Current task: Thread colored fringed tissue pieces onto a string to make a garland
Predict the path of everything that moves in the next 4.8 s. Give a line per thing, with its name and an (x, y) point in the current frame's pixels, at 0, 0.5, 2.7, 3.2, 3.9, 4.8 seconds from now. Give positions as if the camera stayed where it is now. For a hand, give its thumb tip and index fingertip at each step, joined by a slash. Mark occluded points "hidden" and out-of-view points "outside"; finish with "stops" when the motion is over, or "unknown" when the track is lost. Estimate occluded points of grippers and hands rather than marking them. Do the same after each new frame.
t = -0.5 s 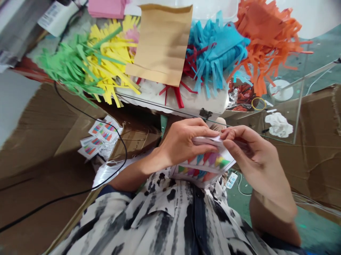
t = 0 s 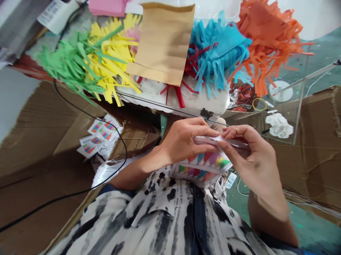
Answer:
brown kraft paper sheet: (163, 44) (163, 44) outside outside outside outside
left hand: (220, 150)/(222, 136) (218, 150)/(221, 135) outside outside outside (266, 5)/outside
right hand: (218, 143)/(225, 140) (220, 146)/(234, 133) (313, 51)/(306, 44) unknown

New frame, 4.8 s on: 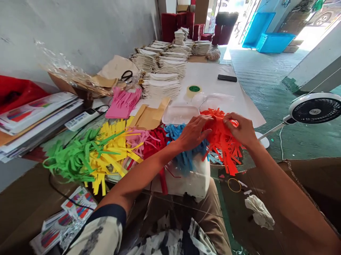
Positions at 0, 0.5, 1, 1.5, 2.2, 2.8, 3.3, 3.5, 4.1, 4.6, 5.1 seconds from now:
orange fringed tissue piece: (220, 124) (253, 100) outside outside (208, 202) (211, 198) (207, 193) (208, 193) (211, 194) (211, 196) (202, 192)
left hand: (212, 131)/(216, 121) (217, 138)/(210, 134) (259, 126)/(255, 117) outside/(252, 238) (184, 189)/(198, 168) (207, 214)/(211, 206) (200, 191)/(196, 192) (198, 188)/(194, 188) (206, 195)/(209, 186) (218, 227)/(220, 207) (183, 195)/(179, 198)
right hand: (225, 120)/(224, 122) (286, 84)/(275, 86) outside unknown

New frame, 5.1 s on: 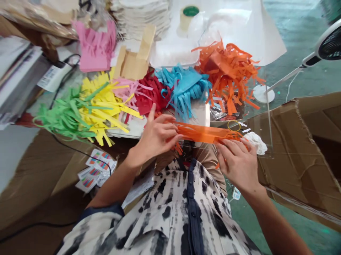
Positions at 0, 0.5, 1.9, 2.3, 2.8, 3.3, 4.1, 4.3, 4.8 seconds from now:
orange fringed tissue piece: (200, 133) (210, 134) (210, 130) (207, 130) (213, 131) (209, 129) (203, 128) (213, 130) (212, 129)
left hand: (182, 136)/(178, 140) (206, 139)/(206, 138) (206, 129)/(210, 128) (188, 129)/(191, 130) (207, 132)/(206, 132) (200, 126)/(195, 126) unknown
right hand: (219, 151)/(215, 144) (221, 145)/(217, 139) (219, 133)/(213, 129) (231, 141)/(226, 138) (220, 136)/(217, 135) (221, 129)/(225, 133) (229, 140)/(222, 136) (224, 136)/(222, 135) (222, 129)/(223, 132)

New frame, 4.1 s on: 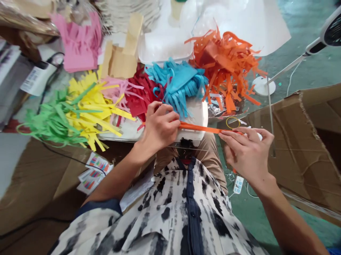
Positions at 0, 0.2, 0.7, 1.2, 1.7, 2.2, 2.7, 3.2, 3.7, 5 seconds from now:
orange fringed tissue piece: (200, 128) (211, 130) (209, 129) (207, 127) (205, 132) (184, 156) (177, 152) (160, 145) (140, 125) (121, 143)
right hand: (228, 141)/(221, 137) (223, 136)/(221, 136) (220, 129)/(221, 131) (216, 132)/(210, 129) (213, 133)/(208, 134) (213, 138)/(205, 137) (190, 121)/(192, 128) (169, 109)/(174, 115) (169, 52)/(170, 50) (151, 52)/(154, 50)

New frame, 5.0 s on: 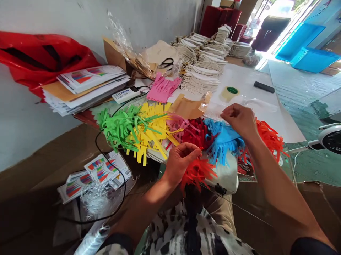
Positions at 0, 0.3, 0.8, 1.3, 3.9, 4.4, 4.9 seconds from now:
orange fringed tissue piece: (197, 171) (199, 174) (203, 187) (210, 194) (322, 160) (287, 168) (287, 168)
left hand: (203, 150)/(199, 151) (211, 165)/(206, 166) (221, 190)/(219, 190) (227, 198)/(228, 198) unknown
right hand: (221, 117)/(222, 116) (211, 169)/(214, 168) (221, 195)/(224, 189) (226, 202)/(229, 200) (317, 162)/(308, 149) (262, 139)/(262, 138) (267, 136)/(263, 137)

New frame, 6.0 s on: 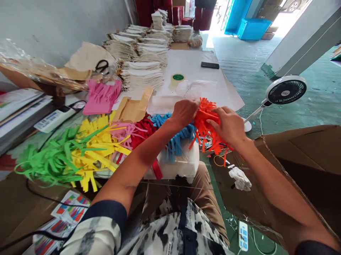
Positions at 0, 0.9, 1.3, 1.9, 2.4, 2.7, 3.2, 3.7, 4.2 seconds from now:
orange fringed tissue piece: (208, 117) (234, 91) (227, 123) (200, 242) (212, 234) (202, 202) (202, 177) (197, 175) (195, 173)
left hand: (196, 108)/(197, 109) (190, 112)/(191, 114) (201, 103)/(203, 100) (223, 219)/(213, 206) (222, 231)/(211, 212) (189, 191)/(188, 173) (199, 193)/(204, 176) (189, 180)/(189, 180) (183, 168)/(180, 170)
right hand: (208, 120)/(211, 113) (254, 79)/(246, 82) unknown

